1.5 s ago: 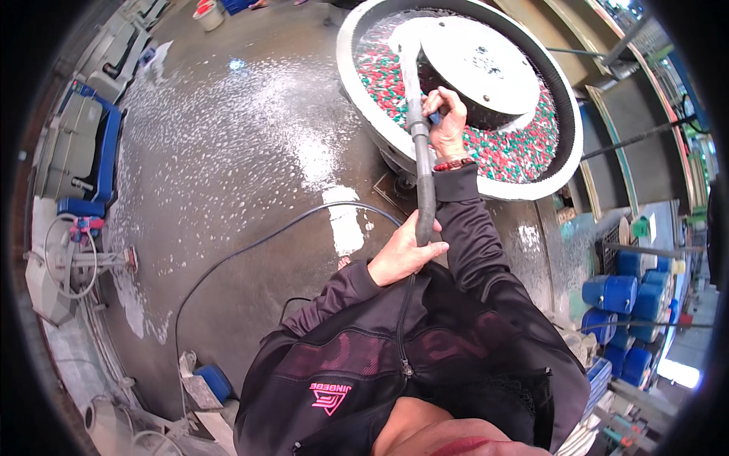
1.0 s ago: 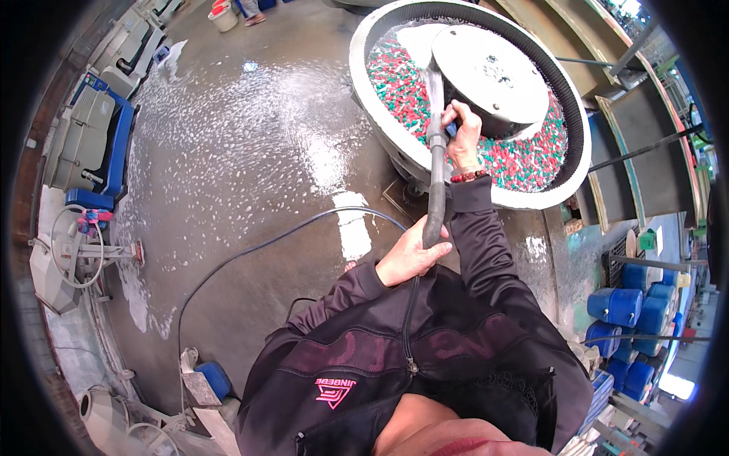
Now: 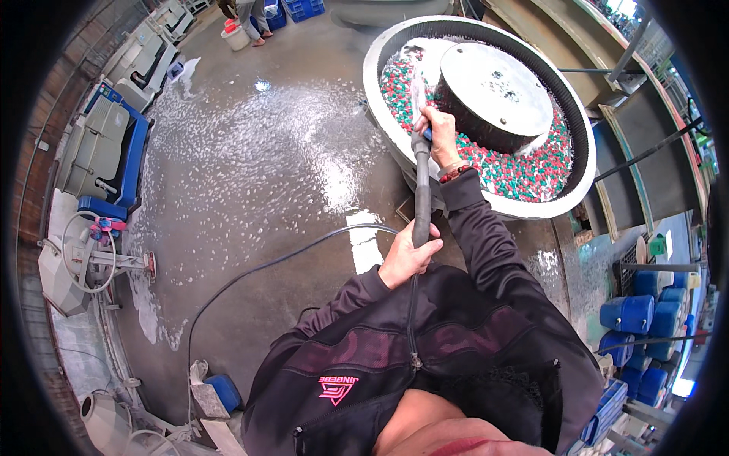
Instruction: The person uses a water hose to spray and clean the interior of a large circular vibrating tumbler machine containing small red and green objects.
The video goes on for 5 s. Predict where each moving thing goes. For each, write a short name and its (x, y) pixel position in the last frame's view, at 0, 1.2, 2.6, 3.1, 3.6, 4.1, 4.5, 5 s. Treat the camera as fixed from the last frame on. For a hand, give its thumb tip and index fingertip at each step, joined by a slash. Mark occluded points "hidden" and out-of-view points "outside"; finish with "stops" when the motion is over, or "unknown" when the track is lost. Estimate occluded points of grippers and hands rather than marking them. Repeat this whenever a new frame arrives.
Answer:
dark water hose with grey nozzle and blue valve: (423, 192) (489, 220) (511, 207) (523, 215) (486, 189) (505, 207) (502, 203) (466, 181)
left hand: (442, 244)/(436, 235) (486, 256)/(484, 247) (506, 227)/(502, 236) (522, 246)/(515, 239) (499, 221)/(491, 222) (505, 236)/(499, 234) (505, 230)/(498, 228) (481, 216)/(475, 215)
right hand: (424, 109)/(416, 123) (526, 167)/(513, 175) (527, 167)/(524, 169) (545, 183)/(541, 183) (490, 144)/(484, 146) (522, 173)/(516, 172) (520, 170)/(514, 170) (465, 137)/(464, 137)

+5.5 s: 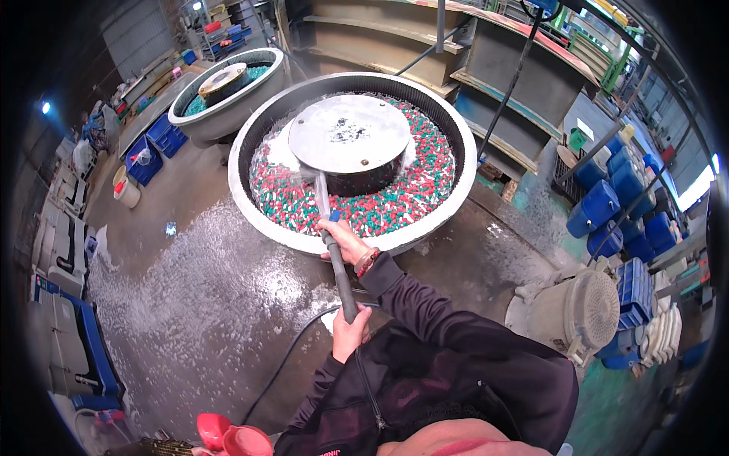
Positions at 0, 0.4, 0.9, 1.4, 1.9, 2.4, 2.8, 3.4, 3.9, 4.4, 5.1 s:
dark water hose with grey nozzle and blue valve: (342, 277) (351, 286) (347, 292) (304, 297) (290, 289) (266, 290) (289, 272) (347, 264) (379, 247) (340, 249) (354, 245)
left hand: (368, 308)/(363, 308) (387, 314)/(379, 313) (361, 323)/(377, 324) (333, 333)/(326, 332) (312, 327)/(306, 325) (263, 318)/(284, 323) (300, 305)/(297, 305) (347, 290)/(345, 293) (377, 271)/(380, 282) (361, 275)/(355, 274) (370, 271)/(364, 270)
right hand: (321, 222)/(322, 226) (321, 237)/(321, 239) (319, 243)/(319, 238) (283, 245)/(283, 240) (279, 236)/(279, 234) (252, 240)/(255, 231) (284, 221)/(288, 221) (358, 219)/(357, 221) (391, 206)/(389, 209) (327, 206)/(328, 207) (349, 202)/(346, 205)

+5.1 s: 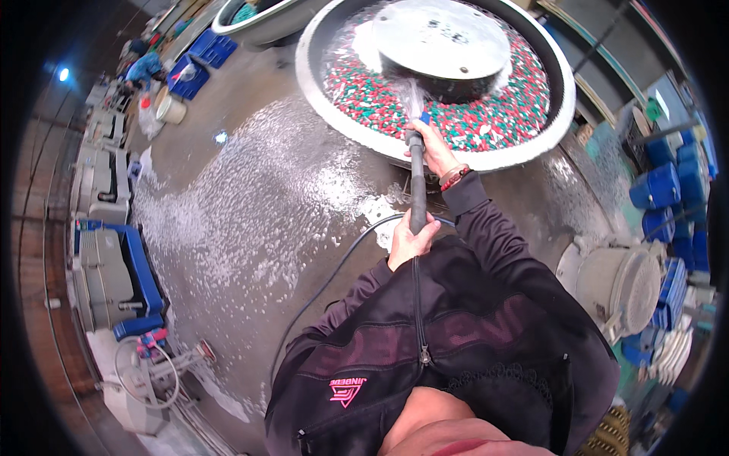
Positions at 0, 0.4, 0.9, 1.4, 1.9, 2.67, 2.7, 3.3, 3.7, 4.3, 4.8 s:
dark water hose with grey nozzle and blue valve: (418, 182) (467, 187) (428, 187) (398, 191) (439, 189) (396, 198) (396, 196) (381, 197) (374, 206) (403, 218) (442, 207)
left hand: (437, 222)/(429, 220) (474, 227)/(467, 222) (439, 223)/(438, 225) (411, 224)/(409, 227) (441, 224)/(439, 224) (418, 233)/(414, 235) (418, 233)/(414, 235) (405, 238)/(400, 239) (387, 247)/(383, 245) (401, 254)/(398, 253) (441, 244)/(435, 243)
right hand: (414, 123)/(410, 126) (487, 139)/(480, 140) (426, 133)/(427, 136) (388, 140)/(392, 138) (449, 136)/(449, 135) (379, 138)/(380, 134) (380, 138)/(381, 134) (364, 136)/(367, 127) (370, 146)/(381, 133) (429, 183)/(424, 161) (458, 146)/(472, 142)

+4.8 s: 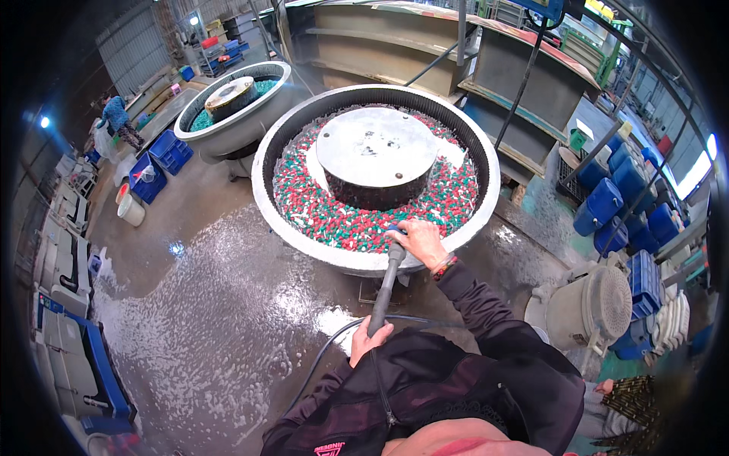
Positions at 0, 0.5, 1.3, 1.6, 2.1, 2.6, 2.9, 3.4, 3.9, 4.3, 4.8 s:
dark water hose with grey nozzle and blue valve: (385, 292) (396, 282) (341, 301) (345, 312) (323, 322) (299, 346) (292, 355) (283, 359) (286, 362) (289, 370) (287, 369)
left hand: (391, 325)/(386, 326) (411, 315)/(407, 318) (392, 315)/(392, 315) (396, 321)/(393, 322) (356, 343)/(357, 346) (324, 382)/(321, 382) (310, 397)/(306, 397) (298, 402)/(297, 402) (299, 404)/(298, 405) (303, 411)/(302, 410) (302, 411)/(300, 411)
right hand: (389, 234)/(401, 228) (411, 231)/(413, 215) (479, 335)/(475, 332) (458, 327)/(457, 325) (453, 328)/(448, 324) (431, 362)/(428, 356) (426, 378)/(423, 373) (422, 371)/(419, 366) (427, 374)/(424, 369) (423, 372)/(420, 369) (430, 375)/(426, 370)

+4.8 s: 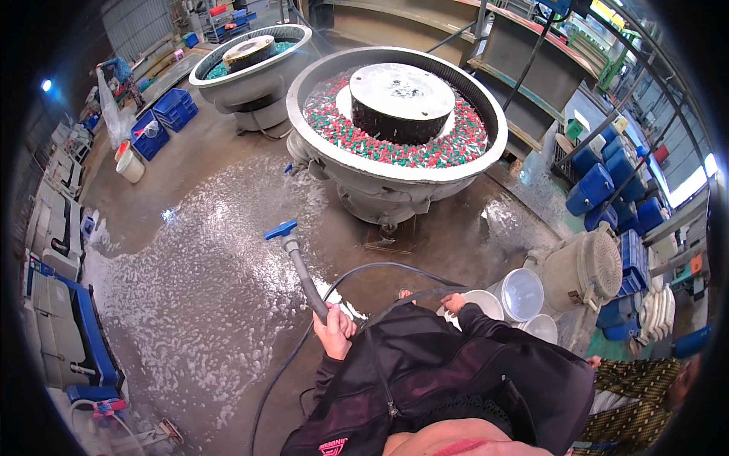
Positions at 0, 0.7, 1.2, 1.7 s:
dark water hose with grey nozzle and blue valve: (306, 282) (300, 285) (294, 284) (314, 252)
right hand: (445, 304)/(439, 301) (440, 303)/(435, 300) (432, 297)/(434, 298) (452, 294)/(449, 292)

